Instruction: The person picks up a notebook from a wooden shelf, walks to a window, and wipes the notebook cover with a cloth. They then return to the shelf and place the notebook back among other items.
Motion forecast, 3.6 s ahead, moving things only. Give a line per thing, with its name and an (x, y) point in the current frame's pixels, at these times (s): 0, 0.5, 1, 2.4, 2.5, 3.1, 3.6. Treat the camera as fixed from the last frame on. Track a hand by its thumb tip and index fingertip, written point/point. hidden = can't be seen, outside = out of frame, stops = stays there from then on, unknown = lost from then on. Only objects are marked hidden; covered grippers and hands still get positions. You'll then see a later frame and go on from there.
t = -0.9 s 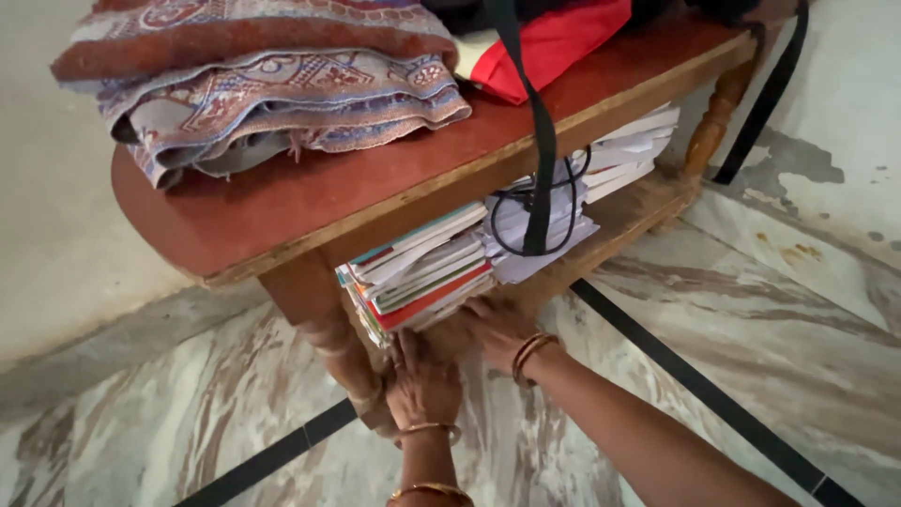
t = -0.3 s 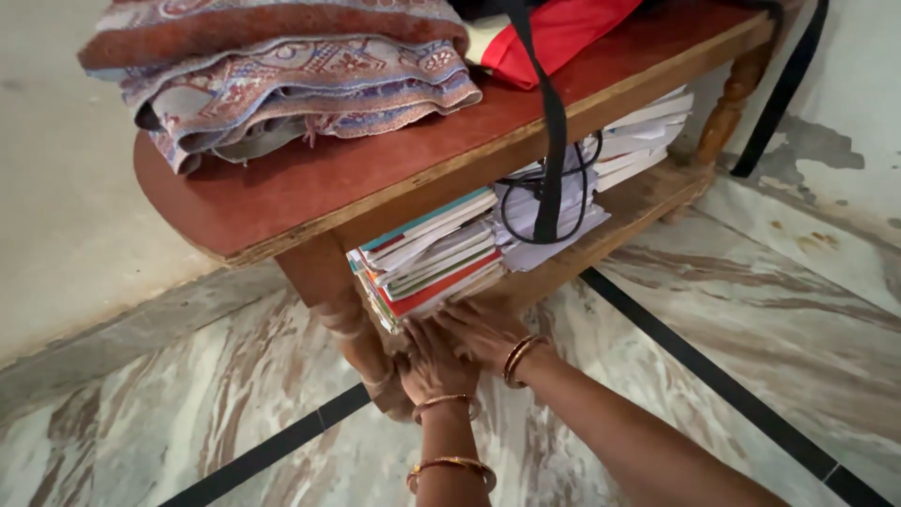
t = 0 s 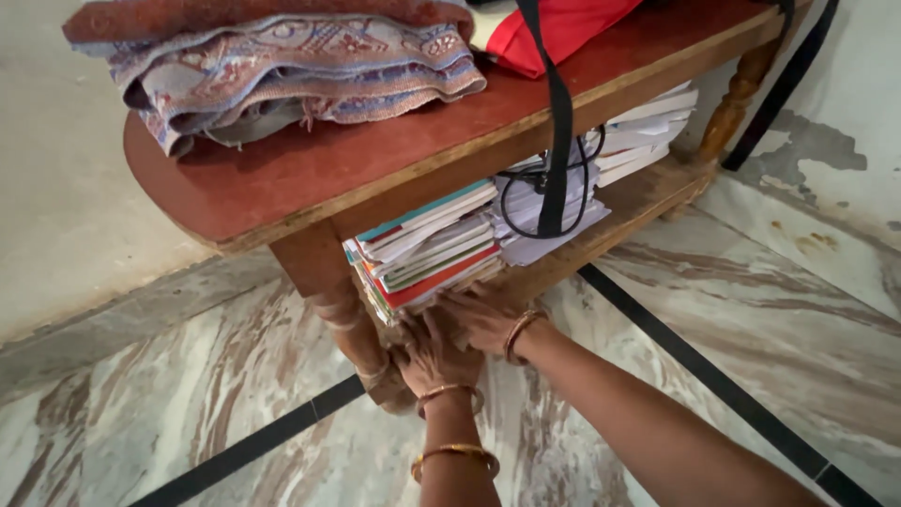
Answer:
stack of notebooks with colorful covers: (424, 252) (428, 264) (422, 271) (423, 272) (425, 264) (429, 266) (443, 276)
left hand: (471, 343)/(422, 301) (471, 361)/(442, 310) (470, 349)/(438, 302) (422, 319)/(403, 257) (419, 302)/(397, 254) (440, 290)/(420, 253) (497, 316)/(482, 313)
right hand: (465, 330)/(440, 299) (495, 342)/(477, 316) (487, 332)/(472, 303) (472, 312)/(431, 257) (469, 303)/(437, 251) (473, 291)/(447, 226) (515, 325)/(502, 287)

